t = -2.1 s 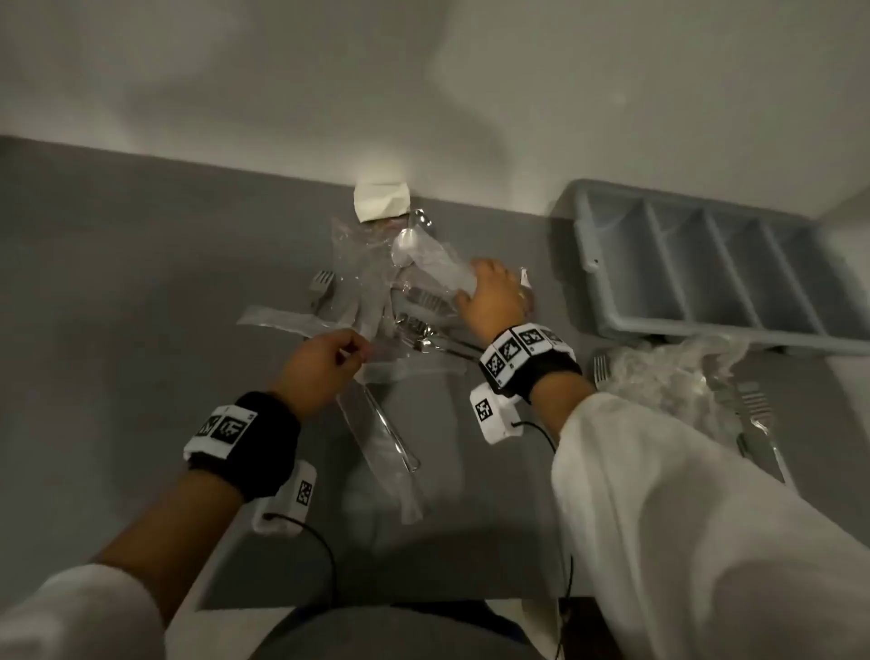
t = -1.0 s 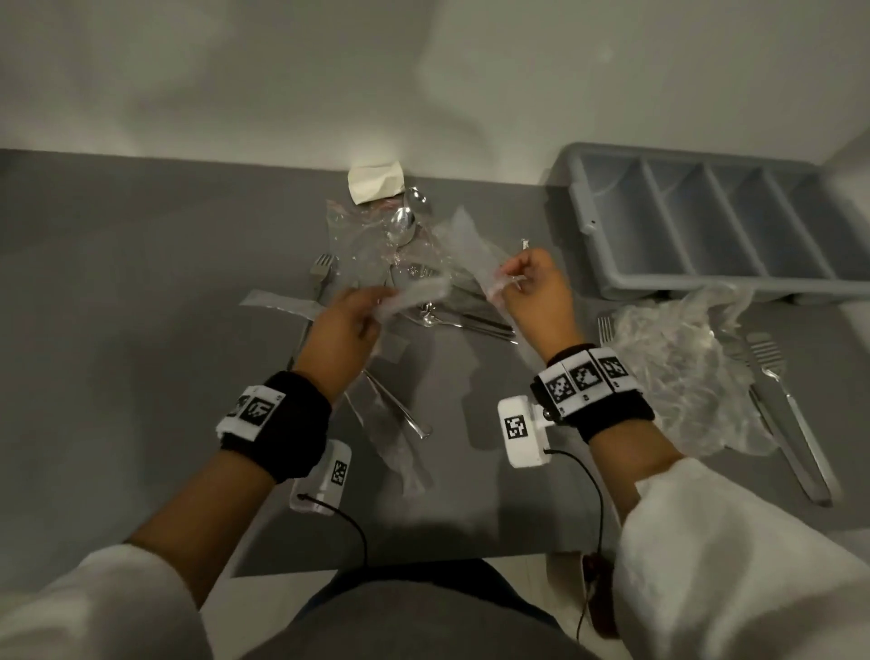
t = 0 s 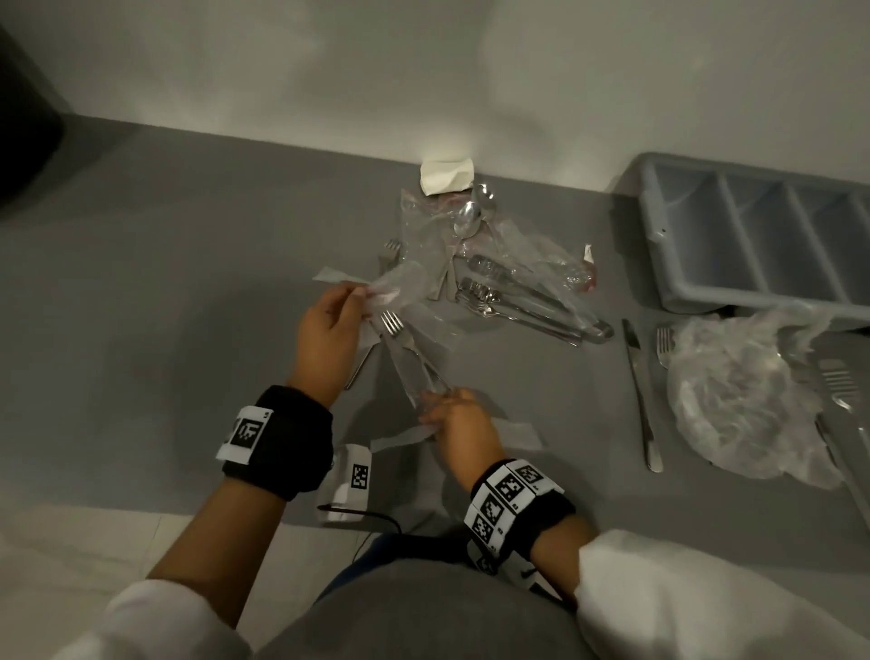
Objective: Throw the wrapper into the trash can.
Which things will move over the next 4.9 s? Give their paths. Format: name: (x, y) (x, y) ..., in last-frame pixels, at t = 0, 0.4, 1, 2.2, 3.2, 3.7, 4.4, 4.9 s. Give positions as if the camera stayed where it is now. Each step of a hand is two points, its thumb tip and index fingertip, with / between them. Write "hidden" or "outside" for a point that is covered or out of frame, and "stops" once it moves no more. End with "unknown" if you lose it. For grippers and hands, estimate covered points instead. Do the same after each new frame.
frosted plastic sleeve: (421, 435) (451, 430) (605, 350) hidden hidden hidden hidden hidden
short frosted plastic sleeve: (394, 288) (405, 325) (416, 330) outside (687, 629) hidden hidden hidden
narrow plastic sleeve: (347, 279) (322, 296) (350, 284) outside (691, 606) hidden hidden hidden
clear plastic fork sleeve: (417, 381) (432, 396) (550, 377) hidden hidden hidden hidden hidden
steel fork: (416, 354) (414, 370) (443, 359) stops
left hand: (357, 290)/(381, 297) (391, 316)/(393, 304) (376, 331)/(389, 308) (859, 656)/(864, 656) (676, 609)/(674, 607) unknown
right hand: (437, 428)/(424, 418) (477, 425)/(458, 414) (599, 368)/(593, 367) outside outside/(601, 659) unknown

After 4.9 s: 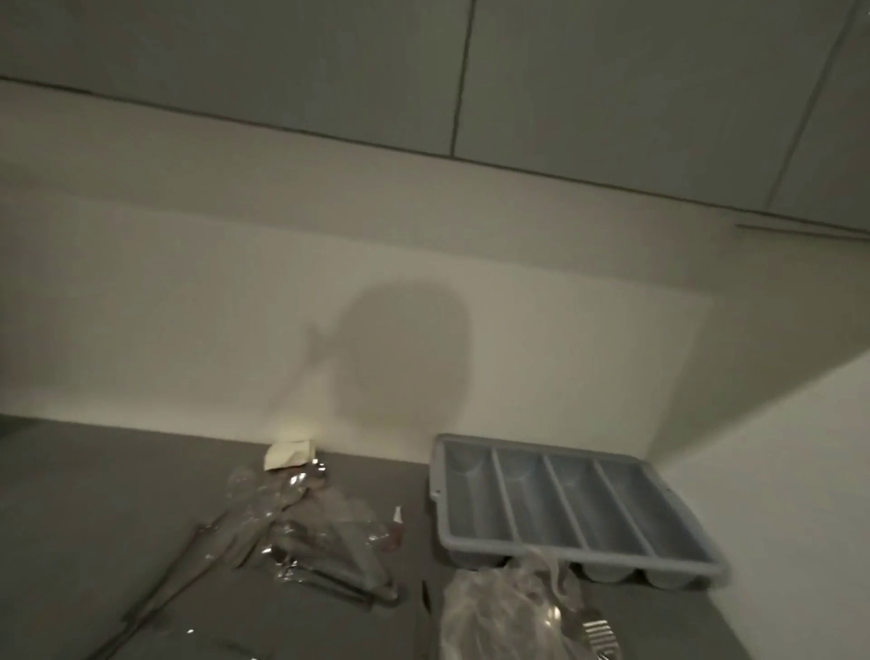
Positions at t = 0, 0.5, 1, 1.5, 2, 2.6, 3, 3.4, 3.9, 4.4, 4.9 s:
small clear plastic wrapper: (245, 504) (245, 504) (245, 504) (248, 493) (226, 453) (168, 455) (163, 499) (149, 503) (256, 580) (255, 580) (268, 531)
thin transparent plastic wrapper: hidden hidden (340, 509) (348, 474) (398, 491) hidden hidden hidden hidden hidden hidden
clear wrapper with red strip: (353, 531) (353, 531) (353, 531) (353, 531) (353, 531) (333, 510) (341, 510) (330, 486) (369, 523) (368, 582) (426, 616)

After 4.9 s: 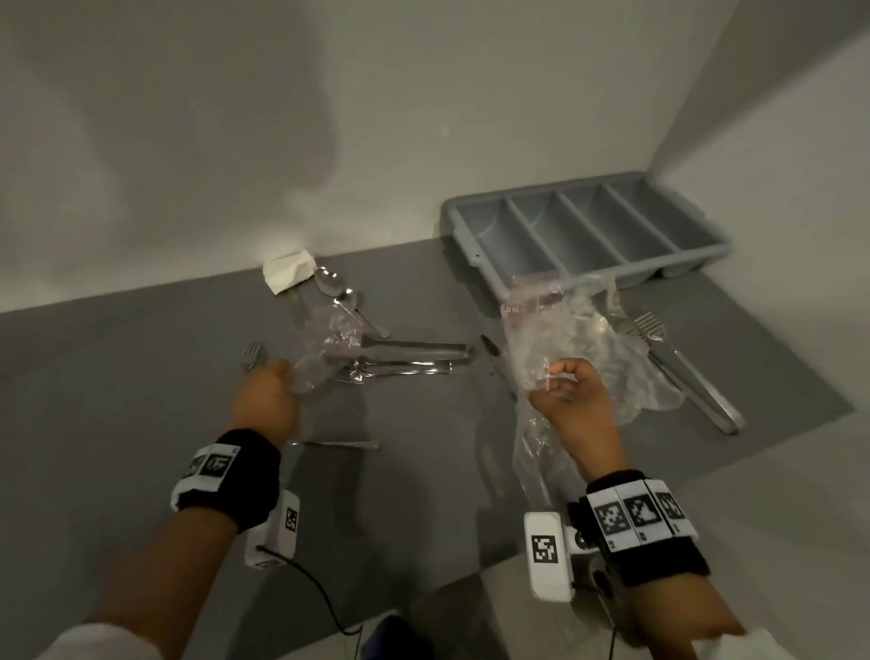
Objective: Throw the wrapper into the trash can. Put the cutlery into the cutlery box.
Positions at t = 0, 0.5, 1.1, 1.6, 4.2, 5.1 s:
small clear plastic wrapper: (326, 346) (693, 405) (776, 591) (662, 611) hidden hidden
clear wrapper with red strip: (537, 357) outside outside (794, 590) hidden hidden
crumpled white plastic bag: (605, 347) (605, 347) (605, 347) (605, 347) (605, 347) (582, 325)
left hand: (289, 388)/(294, 386) (703, 448)/(697, 443) (746, 595)/(750, 602) (637, 623)/(640, 585) unknown
right hand: (531, 391)/(548, 369) (867, 527)/outside (866, 648)/outside (756, 616)/(780, 617) unknown

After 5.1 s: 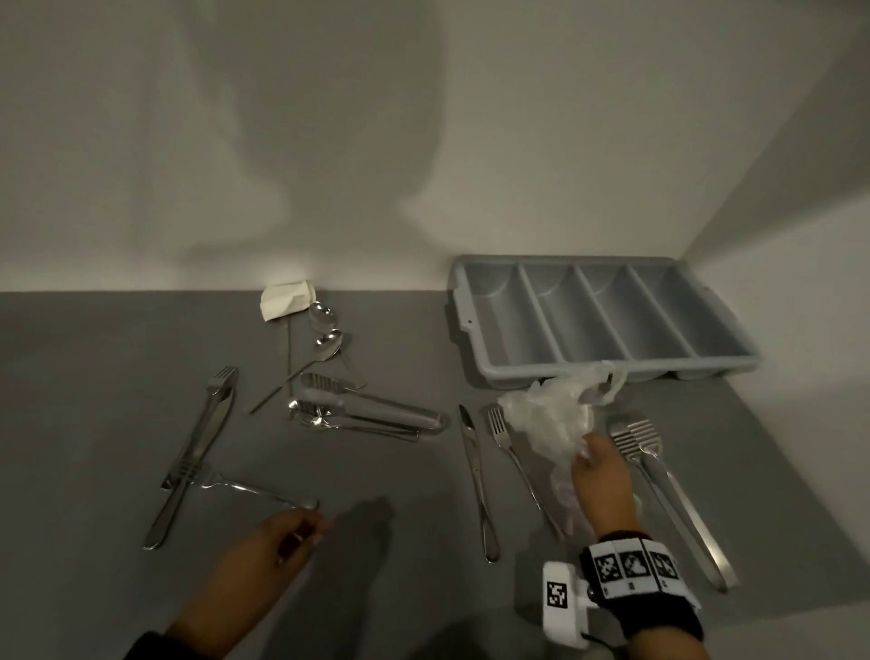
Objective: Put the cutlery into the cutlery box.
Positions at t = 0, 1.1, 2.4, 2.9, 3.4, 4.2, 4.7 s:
crumpled white plastic bag: (564, 422) (456, 410) (658, 516) hidden hidden outside outside
white paper piece: (287, 299) (287, 299) (288, 292) (322, 291) (404, 345) (688, 531) outside
left hand: (321, 546)/(340, 529) (243, 506)/(250, 510) (279, 315)/(276, 315) unknown
right hand: (580, 452)/(572, 447) (471, 368)/(447, 387) (641, 507)/(691, 477) unknown

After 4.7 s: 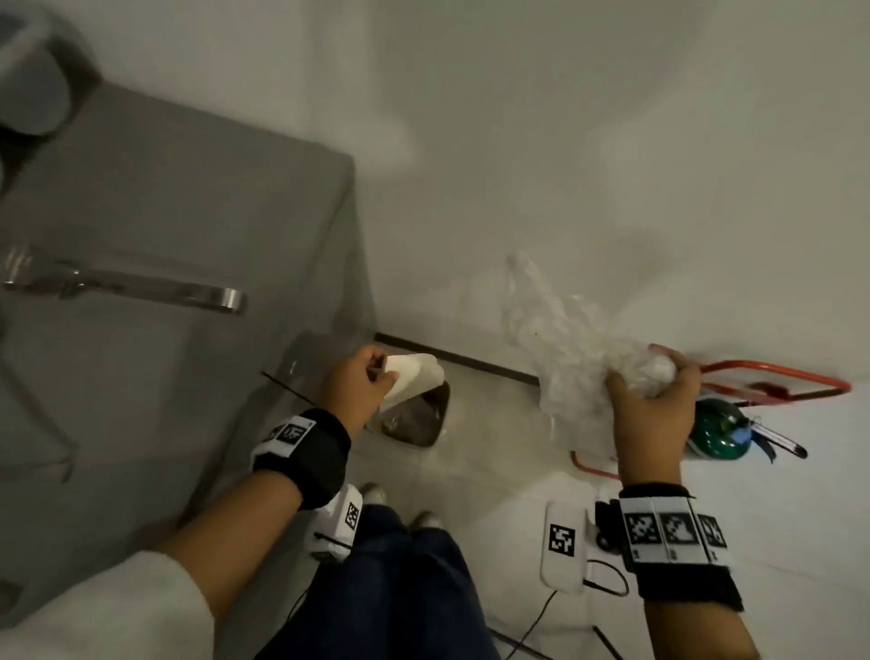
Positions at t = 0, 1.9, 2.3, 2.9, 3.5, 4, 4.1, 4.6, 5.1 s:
crumpled white plastic bag: (578, 354) hidden (389, 402) hidden hidden hidden hidden hidden hidden

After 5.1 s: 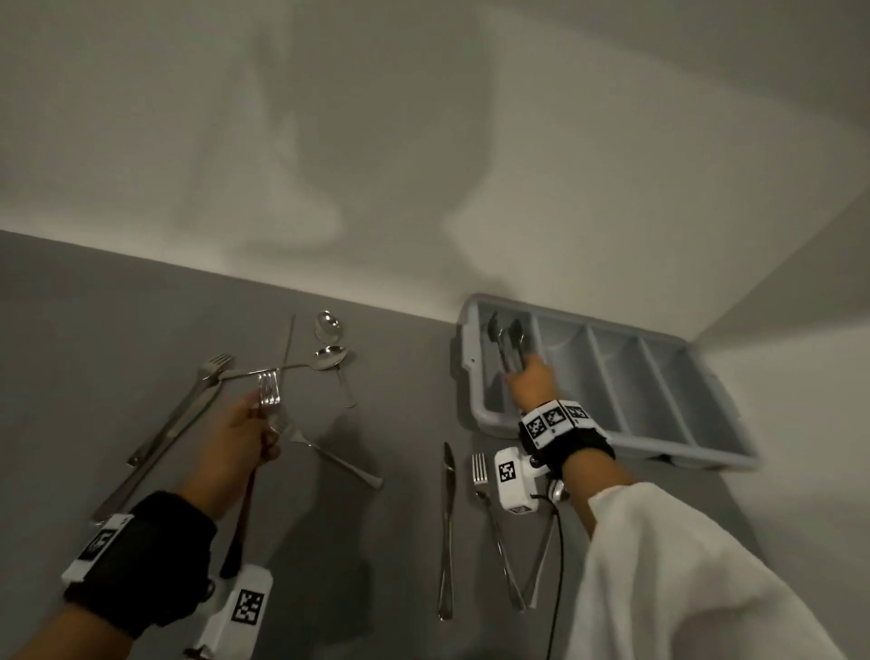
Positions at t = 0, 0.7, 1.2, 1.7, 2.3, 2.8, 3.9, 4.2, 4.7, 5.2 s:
small steel tongs: (510, 347) (520, 363) stops
steel fork: (254, 465) (431, 393) (601, 366) (565, 394) stops
large slotted steel tongs: hidden hidden (648, 580) (630, 565) (621, 570) (655, 526) (511, 374) (525, 380) stops
steel table knife: (447, 531) (447, 531) (447, 531) (447, 531) (447, 531) (447, 528) (448, 509) (436, 505) (455, 490) (449, 459)
large steel spoon: (546, 538) (546, 538) (546, 538) (546, 538) (546, 538) (546, 538) (546, 538) (546, 538) (553, 530) (592, 474)
left hand: (263, 421)/(285, 398) (428, 380)/(435, 332) (607, 360)/(610, 341) (580, 403)/(564, 389) (548, 456)/(562, 450) (466, 527)/(446, 503) (444, 535)/(430, 528) (438, 521)/(437, 522) (454, 512)/(459, 515) (452, 481)/(455, 483)
right hand: (508, 374)/(516, 367) (521, 390)/(523, 372) (657, 515)/(645, 506) (644, 552)/(643, 534) (643, 588)/(630, 580) (637, 522)/(644, 483) (500, 380)/(514, 365) (556, 415)/(563, 395) (538, 532)/(550, 541) (606, 499)/(601, 489)

